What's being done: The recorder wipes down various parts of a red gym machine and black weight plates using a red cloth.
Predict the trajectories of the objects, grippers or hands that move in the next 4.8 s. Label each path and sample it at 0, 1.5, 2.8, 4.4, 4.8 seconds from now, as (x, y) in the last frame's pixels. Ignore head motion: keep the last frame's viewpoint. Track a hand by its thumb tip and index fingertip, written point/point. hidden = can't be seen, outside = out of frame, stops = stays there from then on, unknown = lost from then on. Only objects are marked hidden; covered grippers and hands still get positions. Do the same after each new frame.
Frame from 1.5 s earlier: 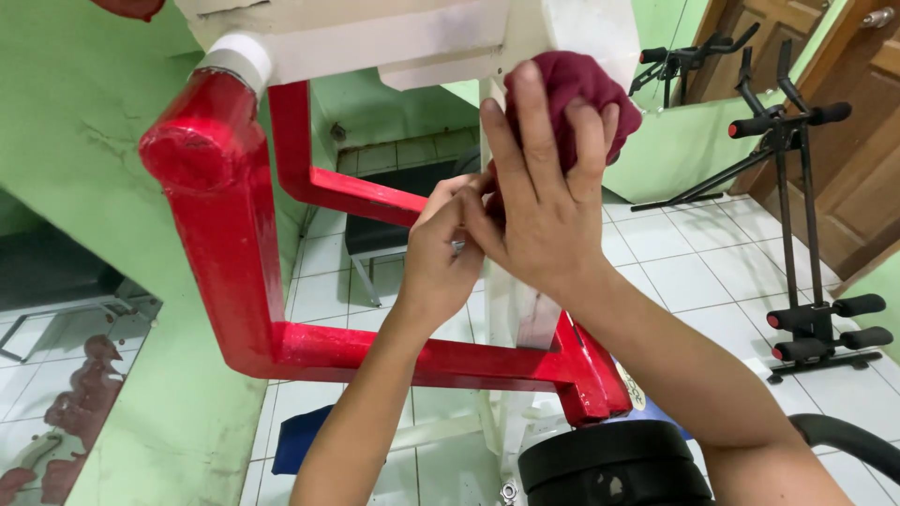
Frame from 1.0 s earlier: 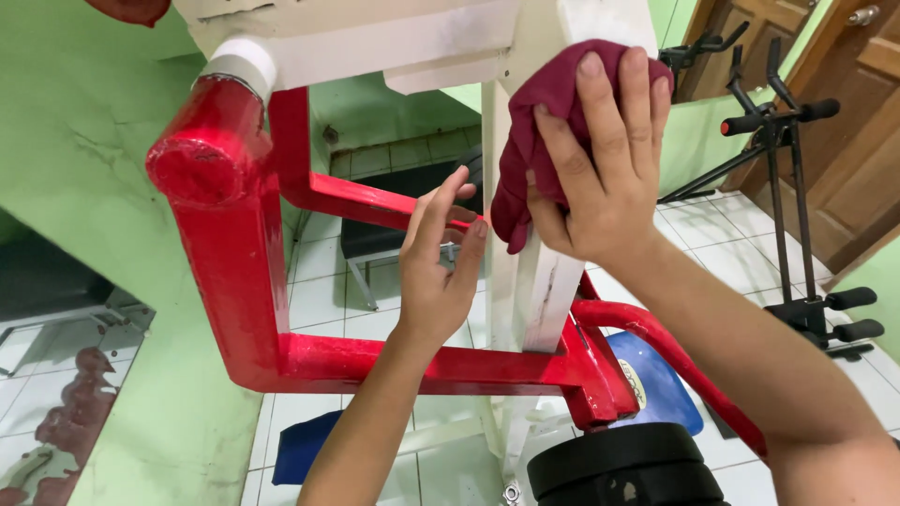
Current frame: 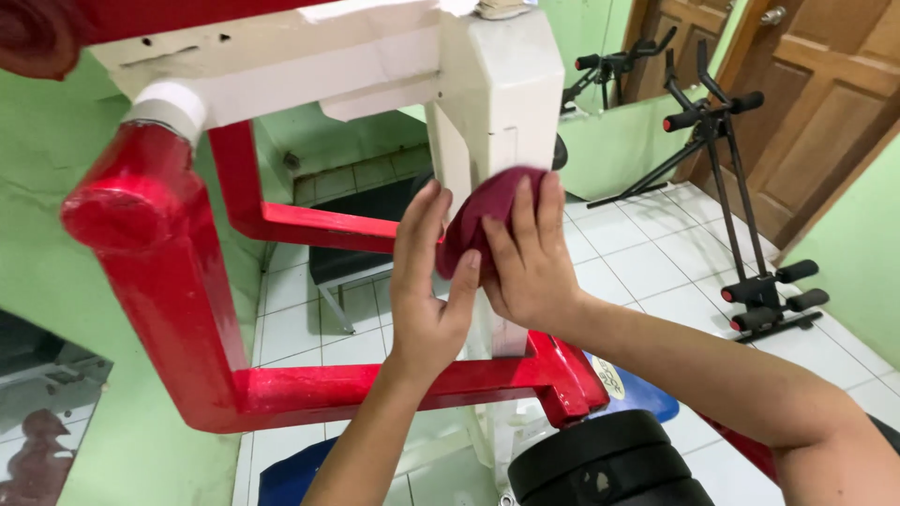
dark red cloth: (489, 218) (532, 205) (528, 276) (482, 267) (505, 293)
left hand: (476, 250)/(450, 190) (499, 261)/(472, 203) (475, 316)/(481, 274) (455, 308)/(456, 262) (446, 318)/(440, 276)
right hand: (474, 254)/(484, 202) (522, 198)/(518, 174) (523, 295)/(500, 279) (472, 272)/(466, 238) (503, 301)/(475, 302)

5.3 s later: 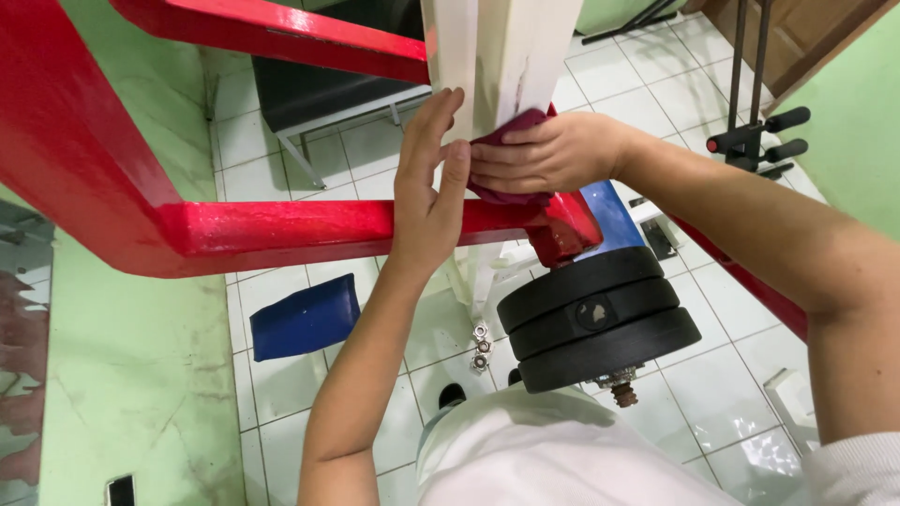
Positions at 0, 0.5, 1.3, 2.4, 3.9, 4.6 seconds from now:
dark red cloth: (509, 157) (513, 137) (501, 168) (344, 227) (379, 244) (437, 233)
left hand: (467, 148)/(460, 97) (488, 178)/(473, 121) (476, 193)/(466, 132) (365, 291)/(367, 270) (340, 313)/(310, 293) (409, 293)/(399, 271)
right hand: (511, 166)/(478, 173) (508, 149)/(490, 149) (512, 186)/(480, 182) (376, 275)/(333, 223) (393, 269)/(355, 240) (448, 257)/(431, 213)

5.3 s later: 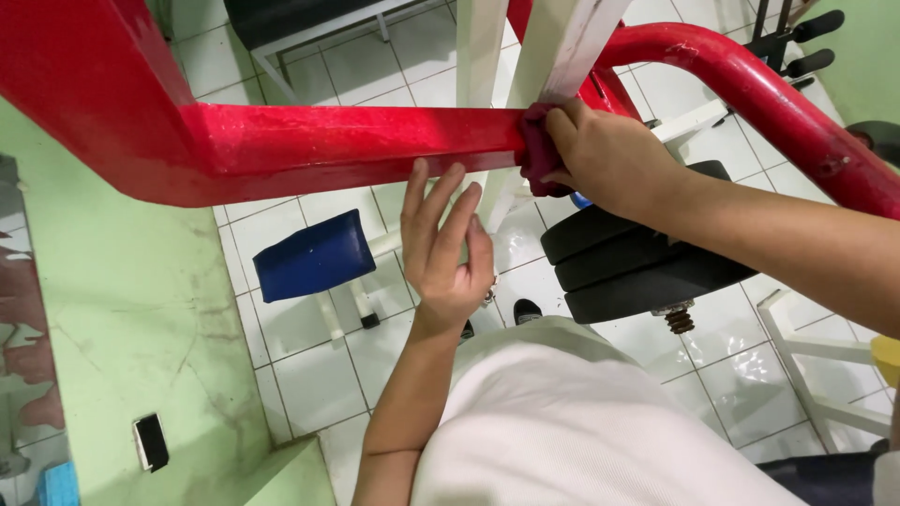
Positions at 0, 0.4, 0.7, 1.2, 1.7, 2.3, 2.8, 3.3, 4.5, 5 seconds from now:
dark red cloth: (541, 148) (544, 148) (634, 147) (675, 189) (680, 187) (695, 200) (710, 222) (739, 218) (724, 203) (724, 222)
stack of black weight plates: (644, 256) (644, 256) (644, 256) (644, 256) (644, 256) (644, 256) (660, 237) (676, 235) (677, 241) (669, 236)
left hand: (474, 213)/(482, 186) (500, 222)/(507, 200) (527, 231)/(538, 203) (595, 249)/(600, 202) (584, 252)/(588, 206) (583, 253)/(586, 204) (606, 241)/(626, 200) (640, 241)/(667, 214) (660, 216)/(692, 186) (605, 242)/(626, 209)
right hand: (544, 182)/(553, 119) (556, 171)/(550, 139) (672, 155)/(633, 128) (669, 230)/(665, 196) (660, 232)/(659, 188) (676, 254)/(666, 210) (669, 255)/(677, 224) (719, 233)/(730, 199) (722, 206)/(728, 167) (667, 230)/(676, 190)

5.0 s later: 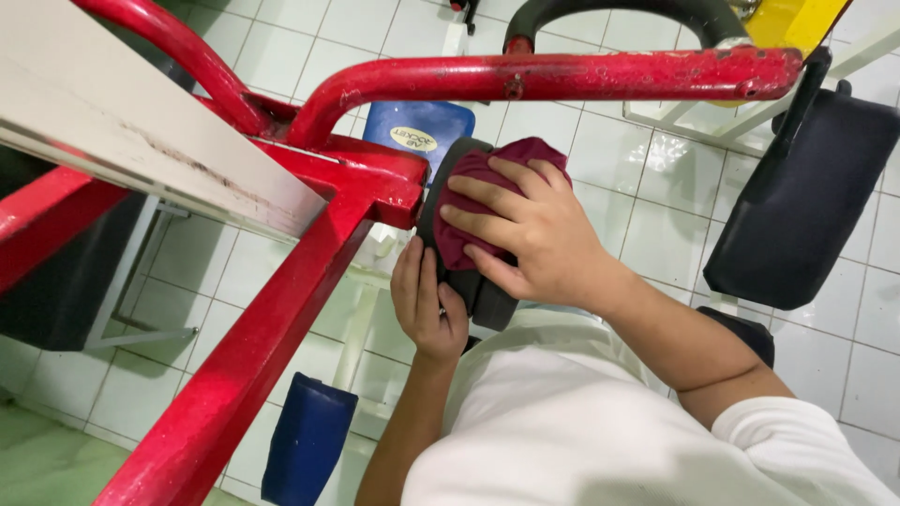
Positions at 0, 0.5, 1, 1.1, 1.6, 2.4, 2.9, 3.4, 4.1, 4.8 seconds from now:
dark red cloth: (492, 200) (494, 181) (497, 200) (493, 202) (486, 185) (492, 186) (489, 191) (486, 206) (493, 193) (498, 169)
left hand: (445, 281)/(432, 245) (450, 225)/(445, 186) (434, 277)/(425, 242) (434, 279)/(422, 245) (446, 224)/(439, 185) (459, 223)/(450, 185) (443, 236)/(440, 197) (431, 281)/(417, 246) (443, 273)/(449, 233) (452, 222)/(440, 180)
right hand: (465, 243)/(440, 210) (490, 189)/(466, 165) (469, 251)/(441, 221) (469, 258)/(441, 228) (481, 201)/(457, 176) (491, 202)/(470, 183) (478, 225)/(457, 196) (473, 269)/(445, 247) (479, 243)/(449, 215) (499, 179)/(473, 160)

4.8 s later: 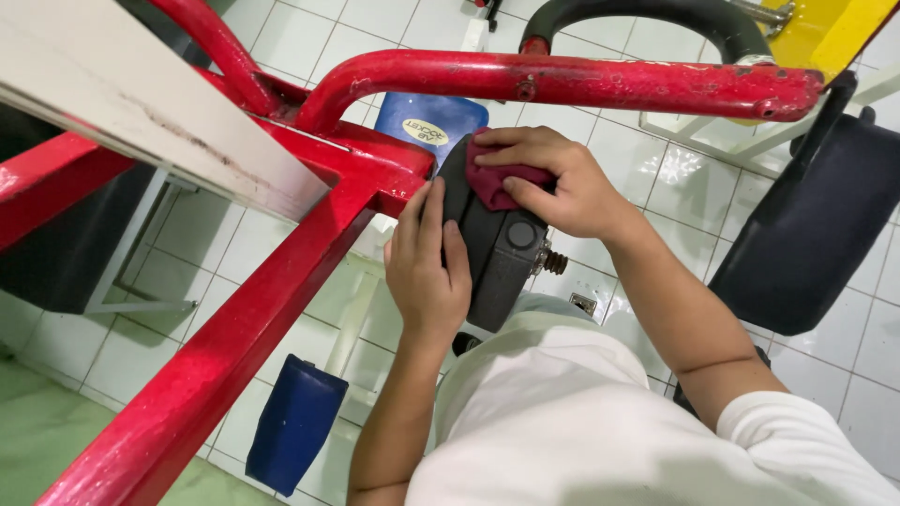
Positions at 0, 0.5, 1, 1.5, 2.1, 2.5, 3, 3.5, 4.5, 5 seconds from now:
dark red cloth: (501, 174) (495, 211) (509, 188) (519, 187) (508, 215) (481, 180) (540, 173) (523, 206) (549, 233) (565, 247)
left hand: (450, 223)/(442, 180) (436, 247)/(429, 205) (436, 260)/(424, 221) (442, 236)/(437, 194) (448, 251)/(435, 216) (446, 243)/(439, 207) (484, 219)/(468, 184) (464, 269)/(446, 229) (512, 290)/(511, 247) (511, 279)/(513, 239)
right hand: (501, 184)/(476, 163) (478, 262)/(457, 237) (512, 209)/(490, 184) (526, 205)/(502, 185) (489, 268)/(468, 247) (490, 202)/(461, 173) (544, 188)/(523, 171) (520, 252)/(497, 219) (541, 267)/(560, 220) (529, 291)/(522, 273)

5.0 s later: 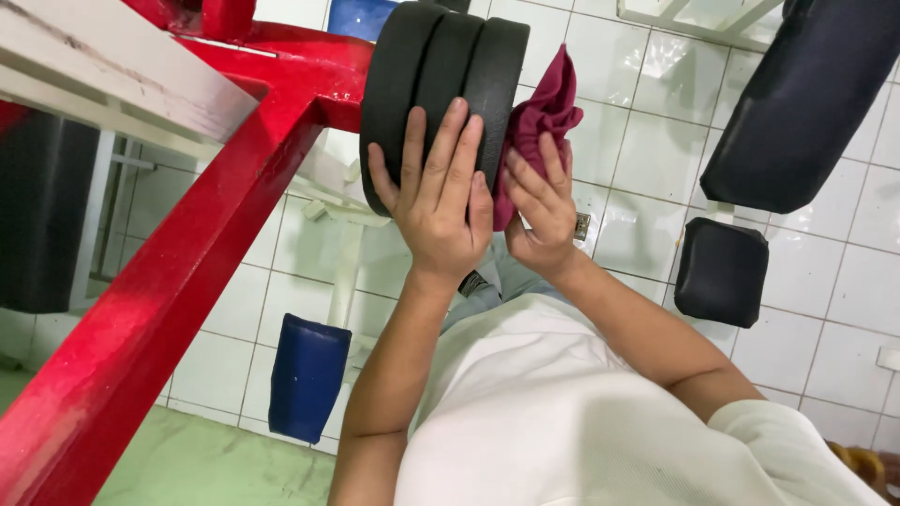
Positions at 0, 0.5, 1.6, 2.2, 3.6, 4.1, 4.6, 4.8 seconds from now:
dark red cloth: (541, 129) (525, 140) (527, 83) (516, 182) (524, 72) (536, 56) (528, 47) (498, 55)
stack of black weight plates: (444, 112) (438, 112) (430, 107) (438, 114) (435, 97) (441, 93) (442, 100) (436, 100)
left hand: (483, 170)/(476, 120) (481, 157)/(475, 103) (533, 154)/(537, 95) (512, 149)/(534, 95) (498, 151)/(456, 99) (508, 131)/(428, 61) (497, 194)/(413, 151) (511, 156)/(409, 106)
right hand: (509, 190)/(497, 168) (496, 214)/(494, 181) (529, 121)/(531, 83) (511, 202)/(497, 192) (528, 72)/(491, 32) (532, 20)/(489, 6) outside/(464, 3) (496, 90)/(447, 23)

